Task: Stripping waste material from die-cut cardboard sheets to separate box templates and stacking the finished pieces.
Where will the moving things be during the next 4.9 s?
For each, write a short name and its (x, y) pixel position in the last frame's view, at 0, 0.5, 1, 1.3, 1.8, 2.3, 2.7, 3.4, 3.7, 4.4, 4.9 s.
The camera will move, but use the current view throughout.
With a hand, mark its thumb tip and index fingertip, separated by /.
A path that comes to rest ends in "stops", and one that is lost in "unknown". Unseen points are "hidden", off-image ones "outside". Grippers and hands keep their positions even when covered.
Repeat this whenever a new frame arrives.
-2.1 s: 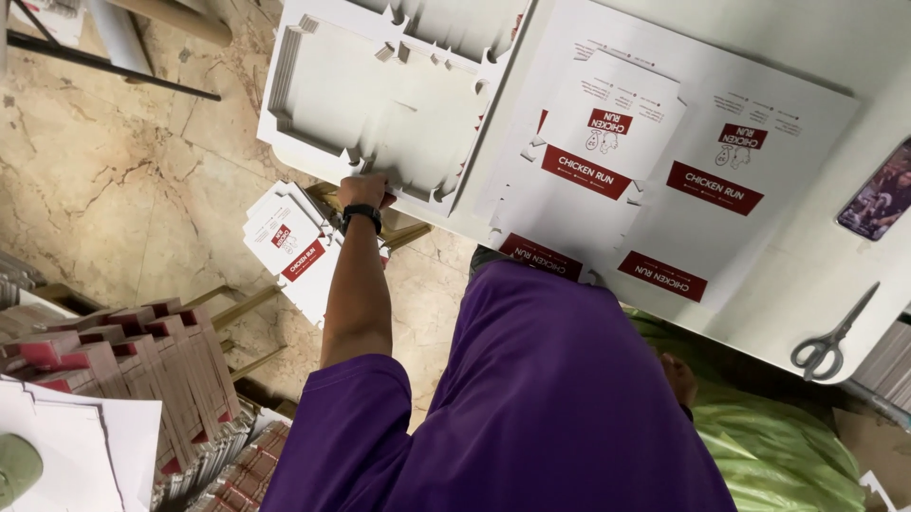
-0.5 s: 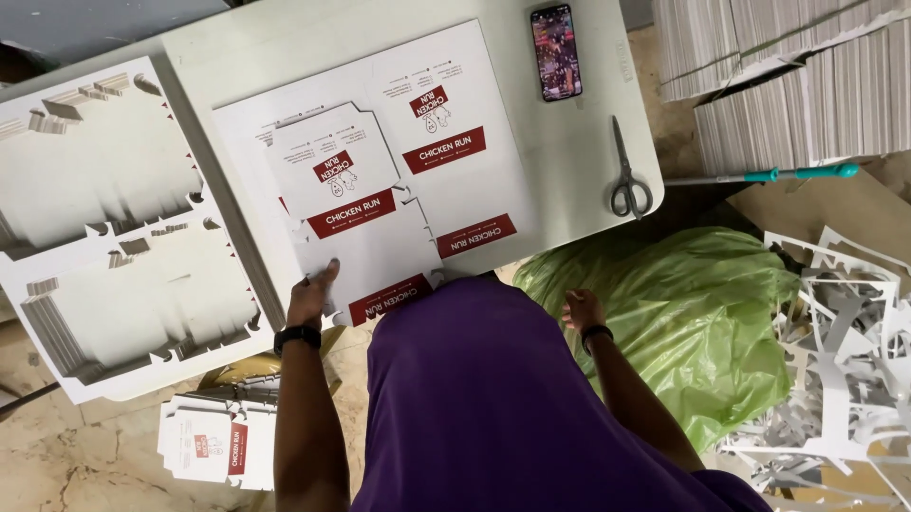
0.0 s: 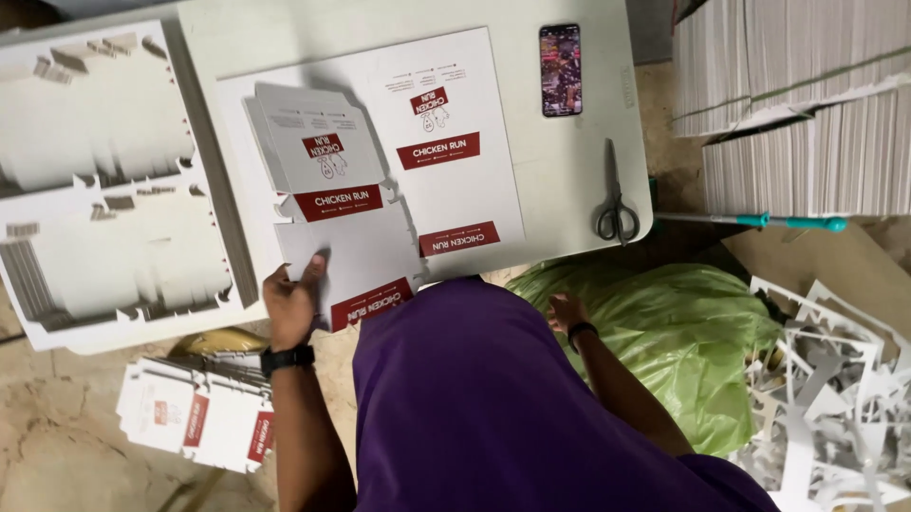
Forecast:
stack of cut-out Chicken Run box templates: (339, 206) outside (155, 481) (165, 430) (183, 415) (194, 406) stops
stack of large printed die-cut sheets: (399, 164) (399, 164) (399, 164) (399, 164) (399, 164) (399, 164) (378, 154) (391, 162) (385, 168) (370, 178) (370, 176)
left hand: (320, 255)/(319, 274) outside outside (170, 463)/(183, 466) (189, 461)/(181, 483) (273, 366)/(273, 362) (301, 288)/(269, 277) (325, 306)/(300, 293) (309, 302)/(284, 293) (441, 256)/(441, 267) (452, 245)/(449, 256)
right hand: (548, 295)/(551, 295) (531, 271)/(530, 277) (480, 290)/(492, 283) (436, 313)/(453, 300) (450, 328)/(465, 317) (493, 317)/(502, 318) (528, 234)/(545, 220) (531, 199)/(543, 202) (519, 212)/(536, 216) (490, 248)/(508, 261) (479, 242)/(478, 193)

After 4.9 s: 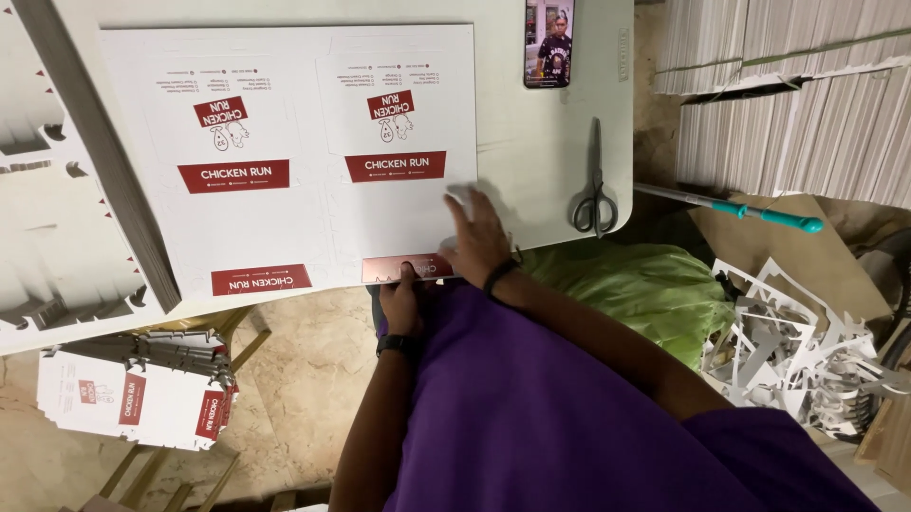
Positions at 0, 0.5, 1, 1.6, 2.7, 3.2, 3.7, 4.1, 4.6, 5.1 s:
left hand: (415, 255)/(412, 261) (410, 262)/(404, 268) (417, 277)/(408, 277) (414, 272)/(412, 282) stops
right hand: (445, 249)/(445, 195) (415, 241)/(383, 188) (419, 246)/(380, 186) (399, 200)/(368, 182) (412, 204)/(372, 183) (411, 211)/(374, 186) (409, 204)/(372, 184) (411, 207)/(371, 185) (409, 202)/(371, 184) (407, 200)/(369, 184)

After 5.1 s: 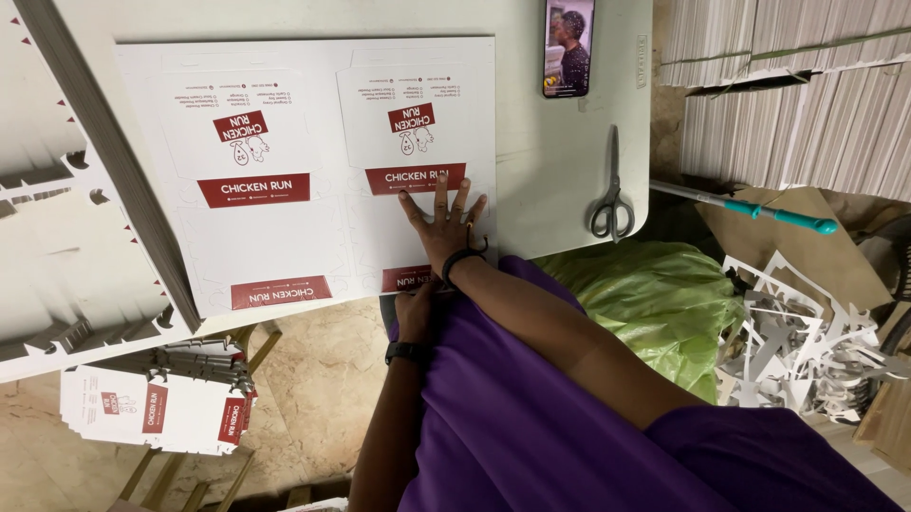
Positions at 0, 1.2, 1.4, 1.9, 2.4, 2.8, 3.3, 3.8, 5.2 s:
stack of large printed die-cut sheets: (337, 182) (342, 184) (346, 184) (346, 168) (343, 164) (344, 170) (349, 159) (347, 167) (346, 173)
left hand: (439, 282)/(438, 295) (433, 201)/(411, 187) (475, 136)/(403, 77) (477, 124)/(388, 71) (477, 127)/(386, 70) (480, 126)/(387, 73) (436, 115)/(385, 88) (464, 154)/(388, 84) (486, 180)/(437, 112)
right hand: (430, 210)/(395, 197) (483, 118)/(494, 122) (481, 119)/(495, 123) (479, 106)/(495, 118) (471, 88)/(479, 88) (463, 57)/(473, 63) (432, 129)/(438, 101) (480, 97)/(475, 123) (483, 96)/(483, 133)

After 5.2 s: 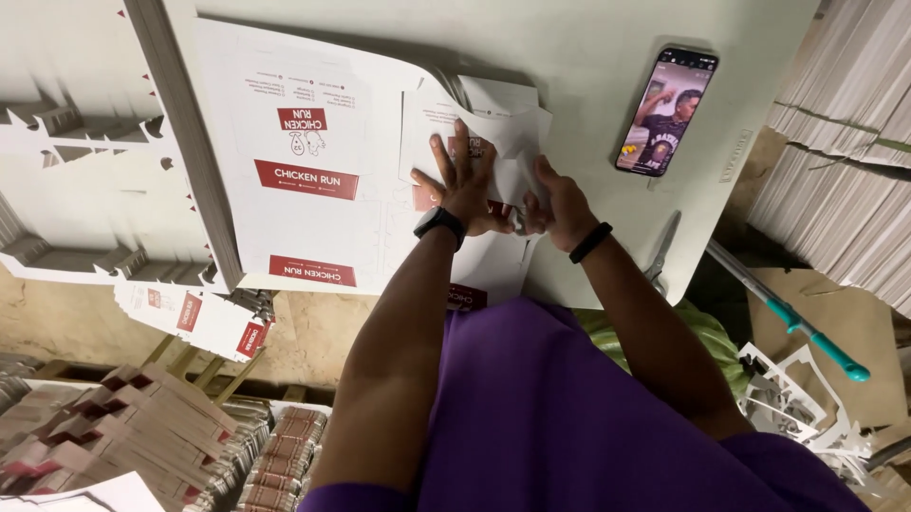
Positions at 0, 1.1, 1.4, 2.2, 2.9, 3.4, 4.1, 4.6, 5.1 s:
stack of large printed die-cut sheets: (382, 195) (378, 198) (381, 196) (380, 202) (375, 192) (365, 195) (312, 193) (262, 230) (273, 261)
left hand: (517, 232)/(491, 146) (505, 277)/(500, 186) (508, 276)/(502, 183) (449, 220)/(460, 169) (419, 97)/(409, 69) (393, 141)/(376, 126) (346, 220)/(328, 234) (343, 231)/(319, 244) (348, 276)/(318, 283)
right hand: (538, 154)/(528, 188) (527, 218)/(531, 234) (532, 230)/(528, 243) (517, 243)/(515, 248) (466, 188)/(474, 202) (399, 193)/(416, 214) (412, 195)/(415, 216) (400, 204)/(415, 224) (398, 286)/(429, 289)

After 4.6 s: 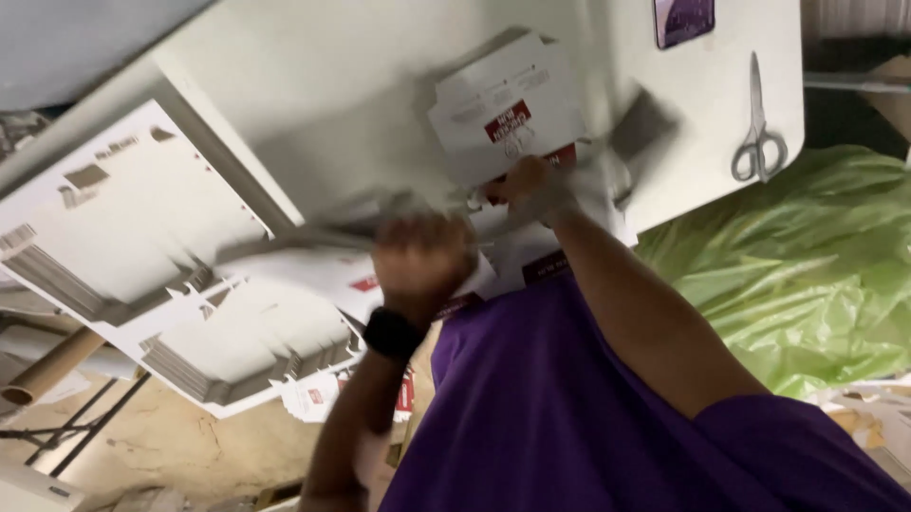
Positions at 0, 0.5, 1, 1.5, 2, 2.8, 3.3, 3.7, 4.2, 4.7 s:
stack of large printed die-cut sheets: (406, 260) (427, 281) (474, 355) (475, 218) (455, 204) (460, 199) (469, 208) (468, 207) (461, 210) (457, 207)
left hand: (468, 226)/(453, 250) (490, 264)/(469, 282) (515, 347)/(511, 361) (452, 187)/(426, 157) (506, 306)/(494, 300) (491, 281)/(489, 289) (498, 290)/(499, 290) (507, 290)/(491, 292) (504, 294)/(506, 297) (502, 298)/(496, 296)
right hand: (485, 197)/(507, 208) (517, 273)/(545, 263) (509, 266)/(540, 266) (506, 260)/(534, 262) (513, 267)/(540, 270) (533, 275)/(558, 286) (525, 281)/(537, 275) (525, 281)/(542, 280) stops

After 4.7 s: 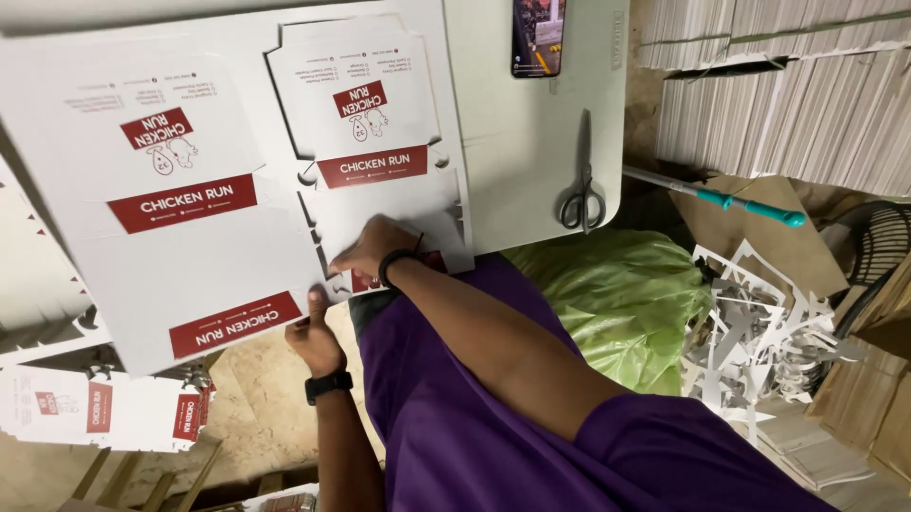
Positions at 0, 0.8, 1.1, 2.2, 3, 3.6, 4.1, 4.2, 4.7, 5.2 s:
left hand: (316, 299)/(312, 297) (320, 297)/(313, 294) (338, 276)/(331, 285) (357, 273)/(347, 289) (345, 275)/(347, 287) (355, 270)/(363, 289) (363, 292)/(362, 300) (365, 290)/(364, 299) (361, 281)/(362, 289) (354, 292)/(337, 305)
right hand: (333, 269)/(354, 276) (326, 270)/(358, 280) (319, 272)/(356, 279) (368, 277)/(380, 283) (361, 279)/(371, 284) (333, 281)/(365, 286) (330, 284)/(372, 284) (328, 285)/(370, 286) (327, 285)/(372, 282) (322, 285)/(366, 277)

